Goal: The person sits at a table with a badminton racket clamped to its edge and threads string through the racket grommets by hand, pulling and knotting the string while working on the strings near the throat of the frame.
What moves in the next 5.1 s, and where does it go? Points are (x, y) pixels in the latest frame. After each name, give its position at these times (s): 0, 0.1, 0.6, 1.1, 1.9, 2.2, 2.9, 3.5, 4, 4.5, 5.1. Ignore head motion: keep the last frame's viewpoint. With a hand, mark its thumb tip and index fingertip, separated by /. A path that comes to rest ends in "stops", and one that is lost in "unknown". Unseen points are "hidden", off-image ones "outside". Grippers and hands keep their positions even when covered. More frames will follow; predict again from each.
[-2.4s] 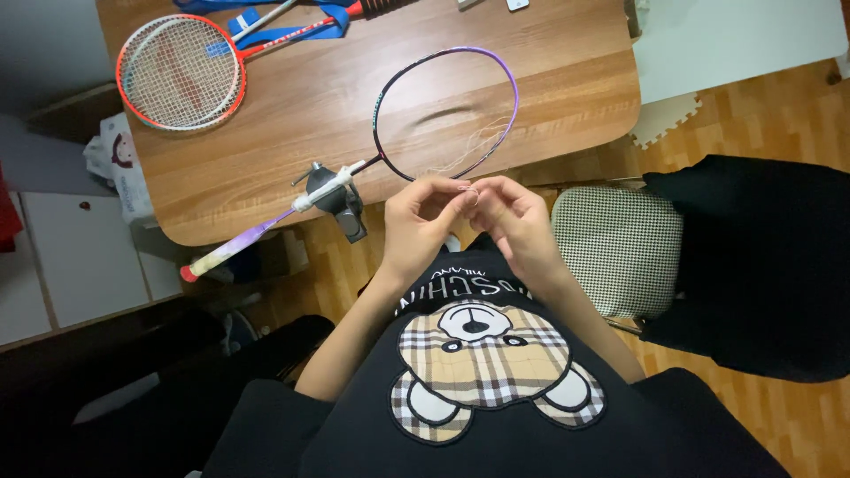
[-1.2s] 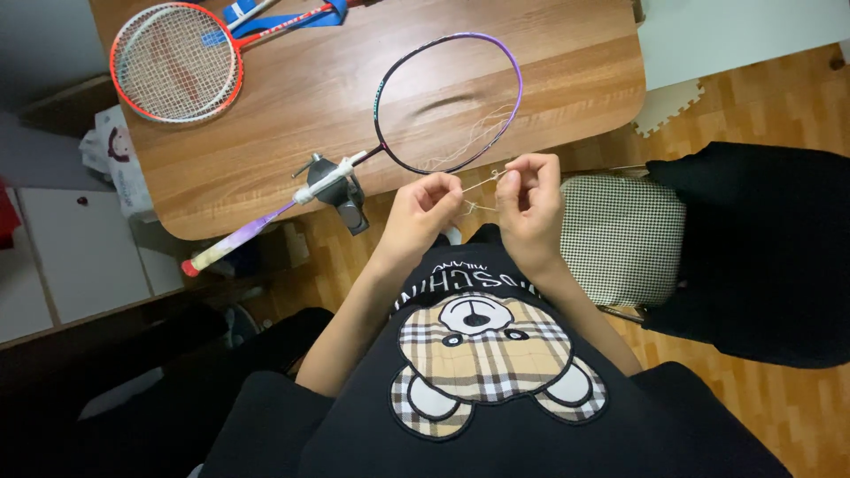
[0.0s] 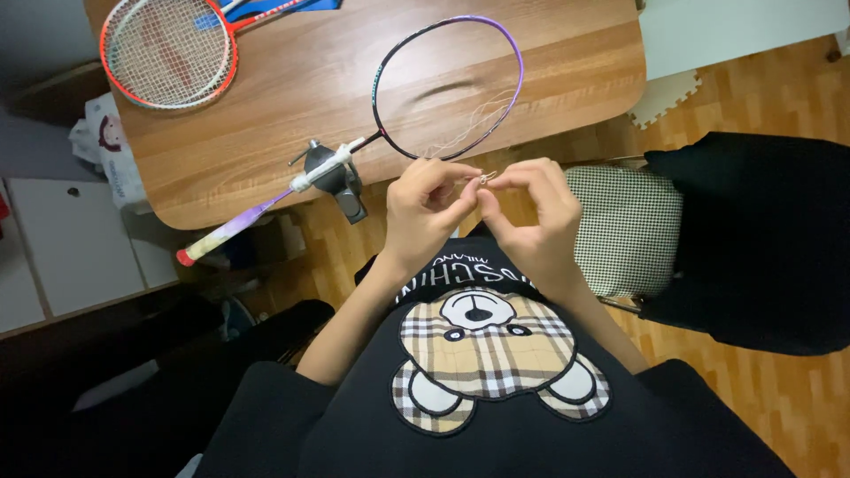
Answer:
thin white racket string: (483, 178) (484, 178) (480, 178) (481, 177) (487, 172) (479, 174) (477, 171) (473, 173) (479, 174) (488, 178) (492, 209)
left hand: (477, 187)/(473, 173) (478, 188)/(476, 174) (480, 195)/(474, 182) (480, 192)/(473, 183) (481, 188)/(482, 176) (463, 176)/(474, 176) (462, 175)/(471, 184) (462, 177)/(470, 186) (468, 179)/(476, 180) (478, 185)/(482, 181) (488, 210)/(489, 205)
right hand: (485, 194)/(501, 183) (483, 192)/(495, 181) (485, 192)/(490, 188) (486, 193)/(491, 188) (492, 186)/(496, 183) (481, 188)/(479, 166) (479, 182)/(489, 173) (481, 189)/(491, 178) (484, 185)/(488, 175) (496, 187)/(494, 185) (502, 210)/(508, 199)

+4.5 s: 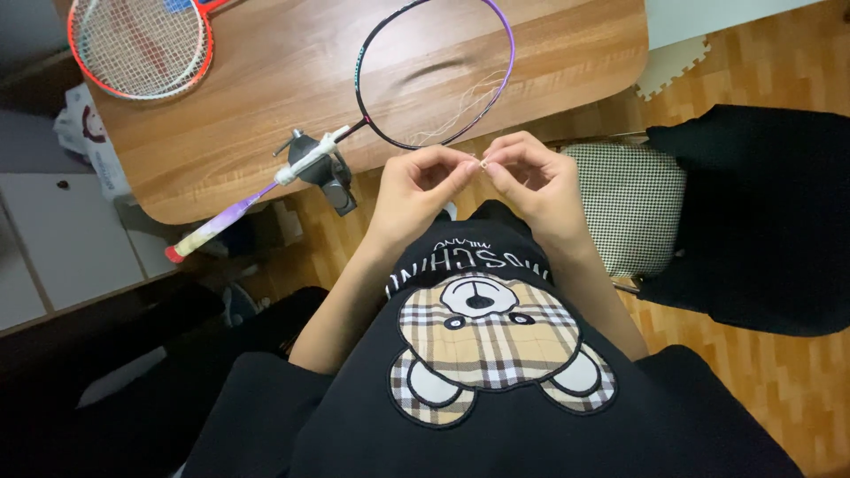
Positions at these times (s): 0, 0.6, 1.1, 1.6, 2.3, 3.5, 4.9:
thin white racket string: (481, 162) (486, 195) (470, 181) (481, 190) (465, 161) (458, 167) (467, 176)
left hand: (471, 170)/(474, 165) (482, 196)/(482, 191) (466, 194)/(466, 190) (478, 205)/(476, 205) (454, 162)/(460, 171) (439, 160)/(450, 172) (457, 183)/(459, 168)
right hand: (489, 171)/(487, 169) (495, 196)/(502, 184) (481, 197)/(479, 187) (492, 214)/(493, 205) (479, 165)/(475, 157) (466, 173)/(463, 166) (470, 179)/(476, 168)

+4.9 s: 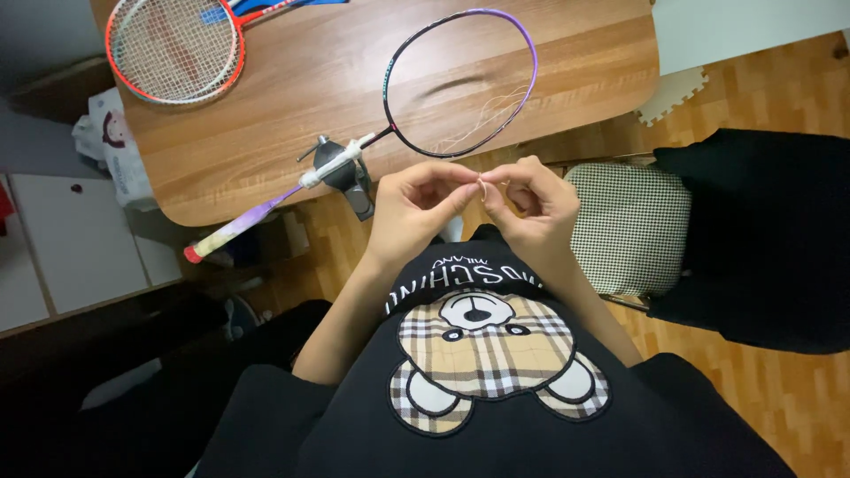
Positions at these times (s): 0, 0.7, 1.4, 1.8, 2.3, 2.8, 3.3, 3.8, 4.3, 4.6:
thin white racket string: (481, 183) (480, 194) (484, 179) (481, 176) (473, 178) (468, 188) (461, 187) (453, 175) (493, 189) (488, 188)
left hand: (471, 190)/(473, 176) (475, 195)/(484, 183) (474, 188)/(479, 176) (472, 187)/(476, 173) (470, 187)/(470, 172) (466, 189)/(466, 187) (448, 182)/(448, 182) (434, 175)/(437, 172) (471, 199)/(478, 192) (475, 197)/(477, 194)
right hand: (484, 187)/(490, 176) (493, 196)/(496, 188) (486, 193)/(497, 183) (480, 188)/(494, 179) (472, 186)/(488, 179) (464, 190)/(482, 182) (475, 189)/(480, 187) (476, 161)/(466, 160) (537, 156)/(526, 157) (515, 189)/(506, 170)

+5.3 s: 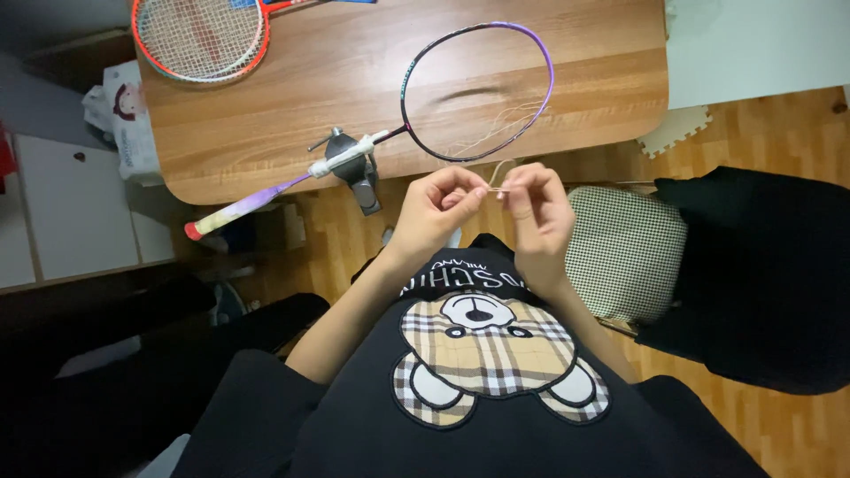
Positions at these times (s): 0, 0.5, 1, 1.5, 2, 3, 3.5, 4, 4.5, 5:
thin white racket string: (494, 186) (485, 181) (489, 179) (472, 198) (448, 181) (474, 164) (539, 135) (425, 191) (432, 193) (576, 192)
left hand: (483, 195)/(485, 193) (475, 190)/(479, 183) (482, 194)/(485, 185) (468, 217)/(467, 212) (382, 252)/(385, 244) (538, 189)/(521, 163) (488, 266)/(492, 270) (527, 175)/(521, 160) (512, 310)/(516, 313) (530, 119)/(550, 132)
right hand: (503, 193)/(506, 191) (507, 184)/(507, 180) (499, 185)/(518, 185) (574, 169)/(585, 172) (540, 202)/(537, 194) (547, 276)/(547, 282) (558, 169)/(528, 174) (569, 265)/(573, 275) (551, 212)/(535, 209) (744, 438)/(722, 421)

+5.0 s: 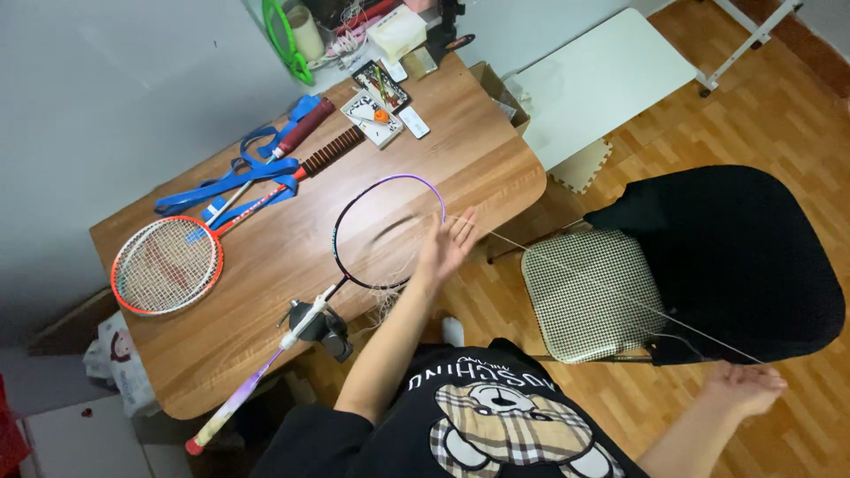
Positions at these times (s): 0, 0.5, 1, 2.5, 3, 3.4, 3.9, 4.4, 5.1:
thin white racket string: (511, 243) (397, 294) (396, 295) (411, 323) (417, 326) (410, 305) (415, 314) (412, 319) (418, 292)
left hand: (442, 208)/(463, 211) (473, 229)/(479, 224) (375, 303)/(361, 302) (401, 306)/(405, 297) (406, 305)/(406, 301) (387, 312)/(383, 306) (378, 337)/(384, 330) (371, 303)/(373, 307) (418, 331)/(420, 332)
right hand: (792, 390)/(760, 383) (492, 239)/(491, 232) (474, 205)/(468, 223) (403, 305)/(399, 304) (415, 312)/(408, 293) (463, 268)/(457, 263) (536, 220)/(522, 225) (509, 309)/(508, 282) (454, 266)/(455, 277)

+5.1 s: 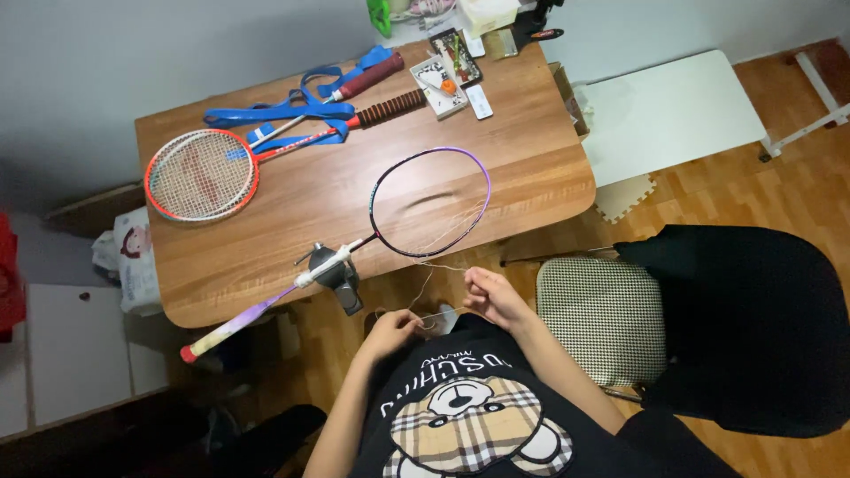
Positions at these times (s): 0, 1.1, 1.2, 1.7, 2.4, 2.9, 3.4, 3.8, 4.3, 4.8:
thin white racket string: (429, 285) (429, 302) (432, 302) (436, 295) (439, 291) (444, 292) (439, 304) (432, 319) (438, 324) (413, 323)
left hand: (417, 322)/(419, 324) (427, 296)/(432, 292) (430, 298)/(434, 294) (440, 299)/(442, 297) (431, 301)/(431, 299) (433, 302)/(434, 299) (428, 323)/(428, 324) (426, 318)/(420, 322) (425, 282)/(430, 278) (384, 284)/(391, 280)
right hand: (473, 272)/(471, 283) (436, 300)/(439, 297) (437, 299)/(439, 297) (443, 298)/(448, 295) (443, 299)/(436, 284) (439, 301)/(443, 285) (452, 297)/(452, 288) (467, 284)/(454, 290) (444, 312)/(444, 325) (564, 307)/(558, 310)

